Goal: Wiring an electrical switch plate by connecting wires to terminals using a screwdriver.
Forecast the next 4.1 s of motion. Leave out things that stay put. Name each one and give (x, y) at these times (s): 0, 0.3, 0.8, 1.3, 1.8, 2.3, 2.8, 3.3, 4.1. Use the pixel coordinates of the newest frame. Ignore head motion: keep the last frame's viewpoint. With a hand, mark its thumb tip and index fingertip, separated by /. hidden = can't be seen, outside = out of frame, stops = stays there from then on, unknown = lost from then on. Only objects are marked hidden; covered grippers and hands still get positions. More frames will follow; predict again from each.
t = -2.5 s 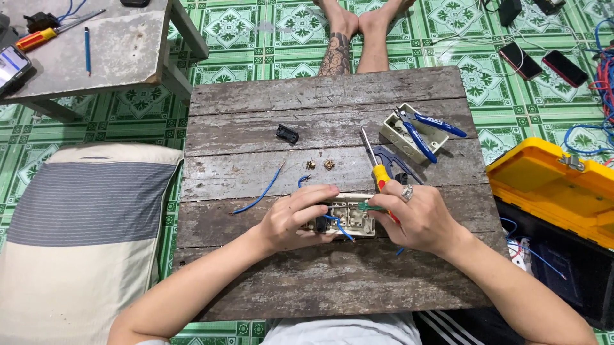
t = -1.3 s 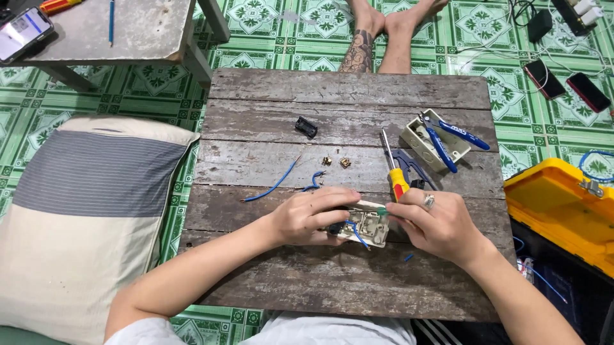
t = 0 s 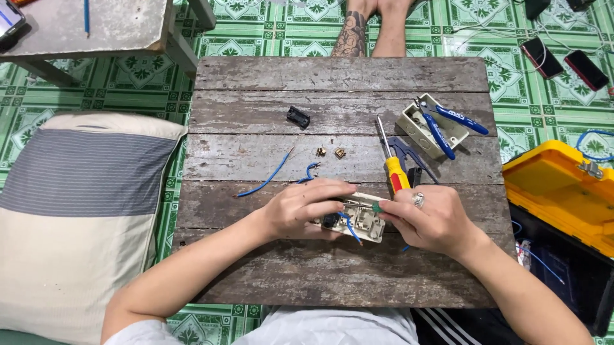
white switch plate: (353, 217) (351, 220) (347, 215) (350, 212) (350, 204) (345, 183) (355, 207) (357, 234) (354, 231)
green-handled screwdriver: (378, 207) (379, 210) (376, 204) (387, 203) (384, 201) (418, 195) (442, 194) (442, 186) (394, 186)
left hand: (345, 231)/(346, 205) (345, 234)/(348, 206) (342, 230)/(348, 202) (346, 228)/(351, 202) (345, 217)/(355, 194) (344, 201)/(340, 166) (349, 226)/(349, 183) (357, 257)/(366, 215) (315, 184)/(326, 166)
right hand: (387, 211)/(381, 204) (389, 210)/(384, 209) (380, 203)/(379, 198) (385, 204)/(380, 197) (384, 203)/(379, 197) (404, 189)/(409, 184) (420, 184)/(431, 181) (426, 187)/(419, 183) (391, 187)/(387, 181)

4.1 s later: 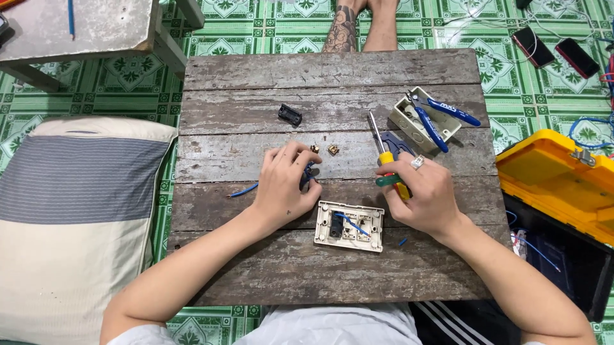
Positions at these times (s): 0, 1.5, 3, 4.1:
green-handled screwdriver: (388, 180) (381, 186) (386, 180) (382, 226)
short bent blue wire: (307, 173) (316, 172) (321, 172) (364, 202)
left hand: (309, 180)/(319, 162) (319, 175)/(325, 160) (315, 180)/(310, 183) (342, 196)/(351, 196)
right hand: (385, 181)/(380, 175) (381, 185)/(374, 178) (384, 183)/(381, 176) (369, 204)/(370, 200)

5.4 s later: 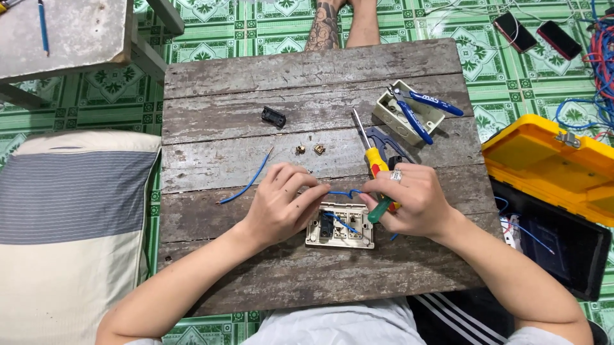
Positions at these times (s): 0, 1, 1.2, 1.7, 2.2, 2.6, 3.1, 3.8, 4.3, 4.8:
white switch plate: (341, 226) (342, 227) (343, 216) (342, 216) (344, 209) (344, 211) (345, 208) (346, 212) (349, 211) (361, 228)
green-handled screwdriver: (379, 211) (391, 229) (385, 246) (386, 234) (396, 253) (388, 263) (392, 250) (379, 248) (371, 184) (307, 179)
short bent blue wire: (347, 193) (369, 223) (347, 210) (347, 205) (349, 220) (344, 225) (347, 213) (342, 218) (355, 239) (359, 258)
left hand: (323, 191)/(327, 186) (336, 251)/(339, 208) (331, 226)/(343, 193) (331, 231)/(342, 188) (339, 225)/(338, 188) (337, 224)/(339, 189) (339, 228)/(335, 194) (336, 223)/(334, 217) (327, 234)/(335, 230) (337, 251)/(339, 247)
right hand: (364, 192)/(364, 193) (379, 221)/(378, 216) (363, 220)/(363, 217) (362, 204)/(362, 204) (364, 221)/(363, 218) (358, 226)/(357, 226) (367, 216)/(364, 212) (354, 222)/(355, 218) (357, 190)/(374, 167) (318, 178)/(293, 174)

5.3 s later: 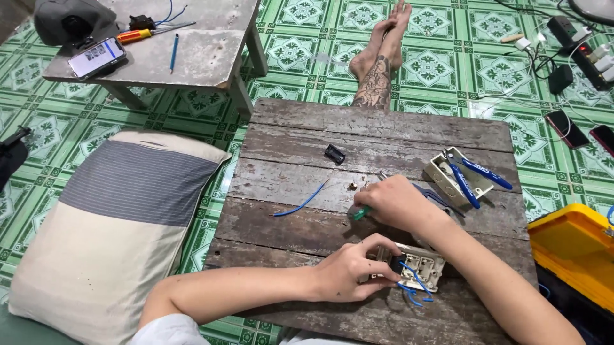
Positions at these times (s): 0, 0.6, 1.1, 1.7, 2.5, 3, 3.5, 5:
white switch plate: (411, 267) (408, 246) (408, 242) (425, 285) (416, 294) (418, 292) (407, 208) (404, 212)
green-handled screwdriver: (362, 213) (470, 207) (508, 228) (416, 243) (367, 184) (375, 185) (448, 256) (414, 275)
short bent blue wire: (411, 293) (408, 245) (381, 214) (419, 293) (415, 304) (416, 301) (372, 190) (377, 216)
yellow and red screwdriver: (428, 205) (428, 205) (428, 205) (428, 205) (419, 215) (429, 205) stops
left hand: (386, 284)/(393, 281) (392, 251)/(394, 246) (383, 232)/(379, 232) (405, 287)/(408, 284) (391, 296)/(397, 293) (396, 295)/(401, 292) (380, 212)/(377, 212) (392, 229)/(379, 220)
right hand: (371, 207)/(364, 204) (429, 219)/(427, 214) (442, 229)/(449, 222) (412, 223)/(412, 225) (378, 181)/(366, 179) (387, 182)/(373, 177) (424, 228)/(419, 229) (413, 244)/(401, 218)

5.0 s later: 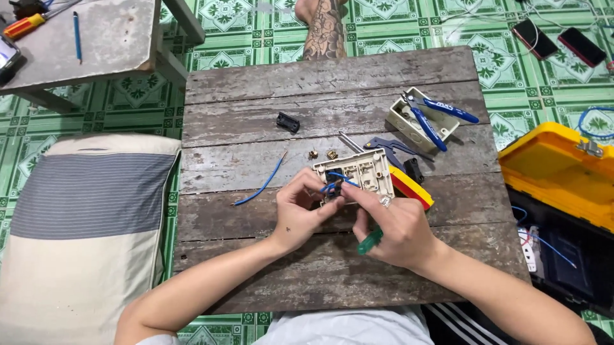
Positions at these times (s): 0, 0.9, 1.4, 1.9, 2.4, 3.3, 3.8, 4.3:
white switch plate: (355, 178) (361, 215) (366, 222) (366, 225) (367, 223) (359, 213) stops
green-handled screwdriver: (369, 241) (447, 214) (383, 236) (377, 228) (376, 228) (374, 218) (378, 214) (379, 224)
left hand: (346, 198)/(331, 191) (336, 219)/(329, 203) (339, 227)/(334, 209) (346, 231)/(335, 213) (348, 227)/(335, 210) (339, 219)/(325, 204) (337, 217)/(322, 204) (337, 222)/(327, 208)
right hand: (366, 210)/(347, 187) (447, 220)/(430, 206) (382, 247)/(399, 243) (379, 237)/(388, 235) (380, 238)/(389, 234) (379, 227)/(384, 213) (388, 215)/(395, 201) (396, 225)/(402, 220)

